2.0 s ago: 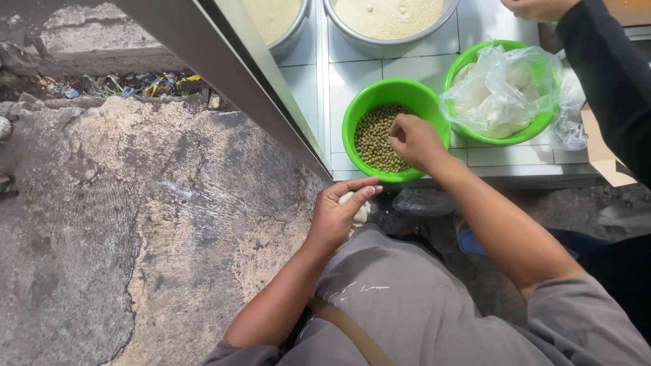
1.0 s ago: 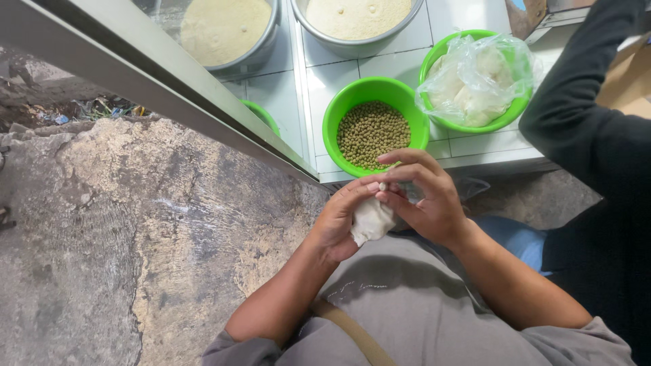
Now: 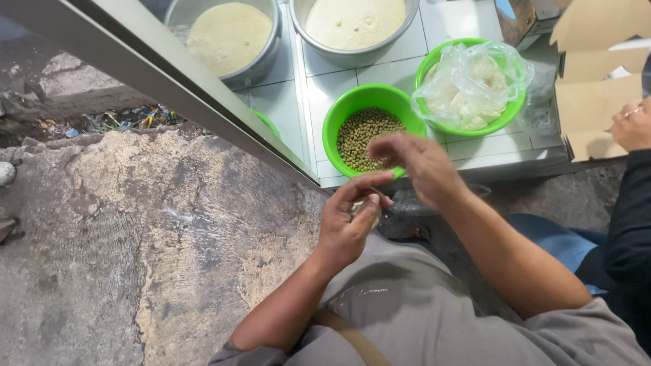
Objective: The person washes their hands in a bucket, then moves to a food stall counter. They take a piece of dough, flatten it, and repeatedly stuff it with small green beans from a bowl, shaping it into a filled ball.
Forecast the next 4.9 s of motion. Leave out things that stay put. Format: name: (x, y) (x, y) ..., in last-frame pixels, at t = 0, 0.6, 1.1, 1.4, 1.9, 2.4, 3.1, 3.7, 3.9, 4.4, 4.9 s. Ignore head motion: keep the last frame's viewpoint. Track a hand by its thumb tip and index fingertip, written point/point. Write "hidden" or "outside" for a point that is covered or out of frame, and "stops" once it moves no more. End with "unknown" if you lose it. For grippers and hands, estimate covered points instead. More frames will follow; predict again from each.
lump of white dough: (364, 208) (350, 197) (359, 206) (354, 213) (349, 201) (355, 197) (418, 185) (420, 192) (409, 191) (398, 170) (387, 165)
left hand: (379, 196)/(390, 175) (342, 169)/(376, 171) (367, 180)/(371, 176) (362, 181)/(370, 177) (359, 180)/(367, 171) (359, 172)/(365, 160) (419, 151)/(426, 143) (425, 156)/(435, 148) (417, 159)/(420, 146) (400, 155)/(412, 146) (368, 133)/(403, 135)
right hand: (389, 137)/(368, 140) (383, 182)/(375, 169) (382, 185)/(381, 173) (391, 176)/(382, 166) (390, 134)/(391, 131) (379, 135)/(375, 131) (437, 150)/(444, 138) (441, 163)/(447, 144) (434, 166)/(434, 151) (408, 133)/(381, 135) (423, 147)/(414, 135)

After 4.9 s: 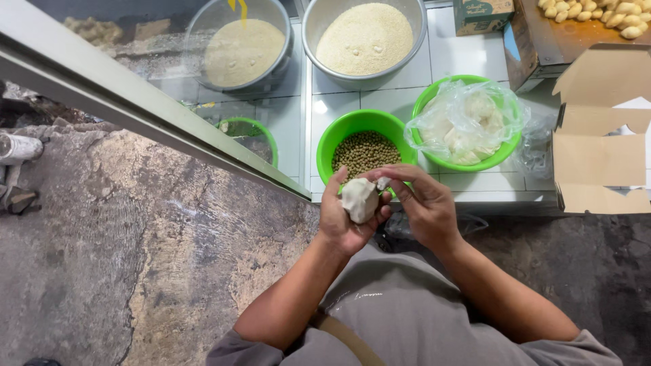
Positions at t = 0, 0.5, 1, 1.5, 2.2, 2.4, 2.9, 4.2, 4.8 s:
lump of white dough: (359, 199) (371, 219) (344, 216) (332, 219) (358, 227) (370, 227) (373, 231) (359, 218) (350, 226)
left hand: (344, 168)/(377, 172) (376, 195)/(381, 191) (349, 194)/(358, 186) (341, 202)/(345, 192) (363, 198)/(371, 191) (369, 193)/(378, 189) (374, 199)/(382, 184) (363, 189)/(371, 185) (356, 197)/(364, 190)
right hand: (393, 186)/(384, 174) (395, 199)/(391, 187) (372, 164)/(368, 137) (374, 156)/(372, 155) (372, 199)/(373, 189) (379, 205)/(382, 190) (384, 204)/(385, 193) (376, 196)/(373, 184) (377, 193)/(371, 180)

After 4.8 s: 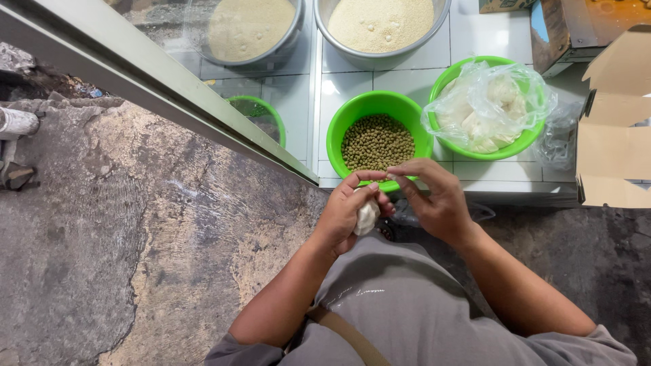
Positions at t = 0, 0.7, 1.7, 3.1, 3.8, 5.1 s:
lump of white dough: (366, 216) (349, 211) (392, 215) (371, 164) (360, 206) (352, 209)
left hand: (374, 185)/(383, 178) (355, 185)/(362, 176) (395, 184)/(399, 180) (377, 164)/(368, 138) (370, 186)/(371, 179) (359, 181)/(363, 172)
right hand: (398, 182)/(393, 168) (374, 152)/(376, 149) (406, 195)/(415, 177) (399, 178)/(400, 162) (383, 196)/(382, 184) (388, 144)/(386, 142)

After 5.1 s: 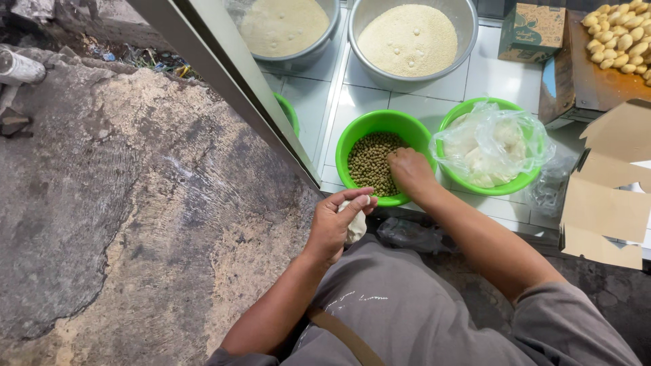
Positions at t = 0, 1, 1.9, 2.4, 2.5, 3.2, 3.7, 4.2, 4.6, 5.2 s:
lump of white dough: (353, 222) (341, 233) (340, 238) (343, 186) (354, 194) (342, 221) (336, 223) (324, 218) (328, 223) (341, 239)
left hand: (365, 197)/(370, 189) (349, 197)/(356, 195) (356, 214)/(379, 203) (348, 184)/(348, 153) (349, 177)/(363, 168) (357, 199)/(361, 197) (353, 199)/(363, 194) (341, 205)/(349, 194) (341, 196)/(353, 185) (353, 205)/(363, 202)
right hand: (397, 166)/(395, 163) (355, 215)/(364, 196) (397, 178)/(393, 178) (369, 206)/(370, 189) (371, 205)/(374, 191) (364, 210)/(366, 198) (375, 201)/(372, 188) (381, 179)/(382, 173) (344, 201)/(341, 192) (356, 219)/(361, 208)

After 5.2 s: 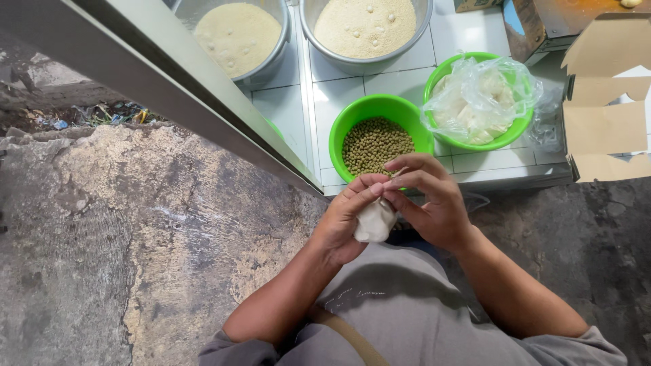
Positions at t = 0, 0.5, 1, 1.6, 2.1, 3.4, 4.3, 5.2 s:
lump of white dough: (374, 221) (373, 220) (363, 213) (370, 209) (362, 218) (348, 210) (401, 218) (381, 210)
left hand: (377, 183)/(385, 177) (377, 191)/(386, 174) (381, 201)/(395, 195) (372, 184)/(391, 181) (370, 189)/(374, 190) (354, 184)/(358, 167) (405, 179)/(419, 173) (401, 199)/(413, 190)
right hand: (387, 195)/(390, 181) (392, 197)/(388, 186) (387, 168)/(366, 169) (393, 192)/(391, 178) (398, 188)/(390, 180) (373, 159)/(370, 145) (412, 192)/(421, 179) (403, 154)/(383, 154)

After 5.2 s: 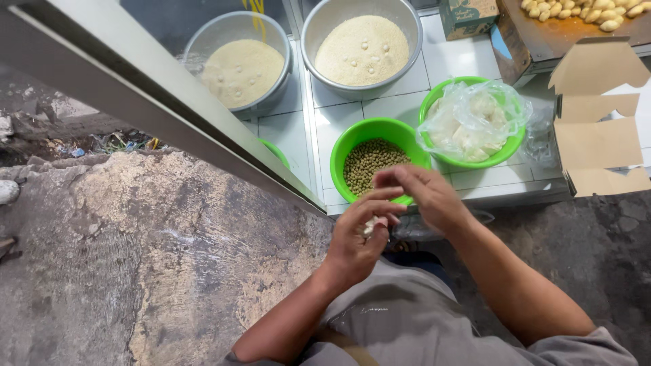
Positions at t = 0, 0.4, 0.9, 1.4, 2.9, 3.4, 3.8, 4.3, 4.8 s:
lump of white dough: (371, 227) (371, 199) (367, 224) (361, 230) (364, 227) (371, 226) (368, 225) (370, 230) (367, 194)
left hand: (389, 216)/(401, 207) (356, 183)/(371, 179) (378, 201)/(381, 194) (371, 207)/(380, 193) (374, 197)/(380, 187) (377, 194)/(381, 188) (365, 188)/(369, 184) (372, 193)/(392, 196) (354, 182)/(365, 168)
right hand: (393, 172)/(375, 173) (389, 198)/(387, 186) (387, 208)/(388, 197) (392, 205)/(387, 195) (385, 196)/(382, 187) (389, 202)/(388, 191) (387, 209)/(377, 202) (401, 186)/(397, 181) (384, 202)/(372, 191)

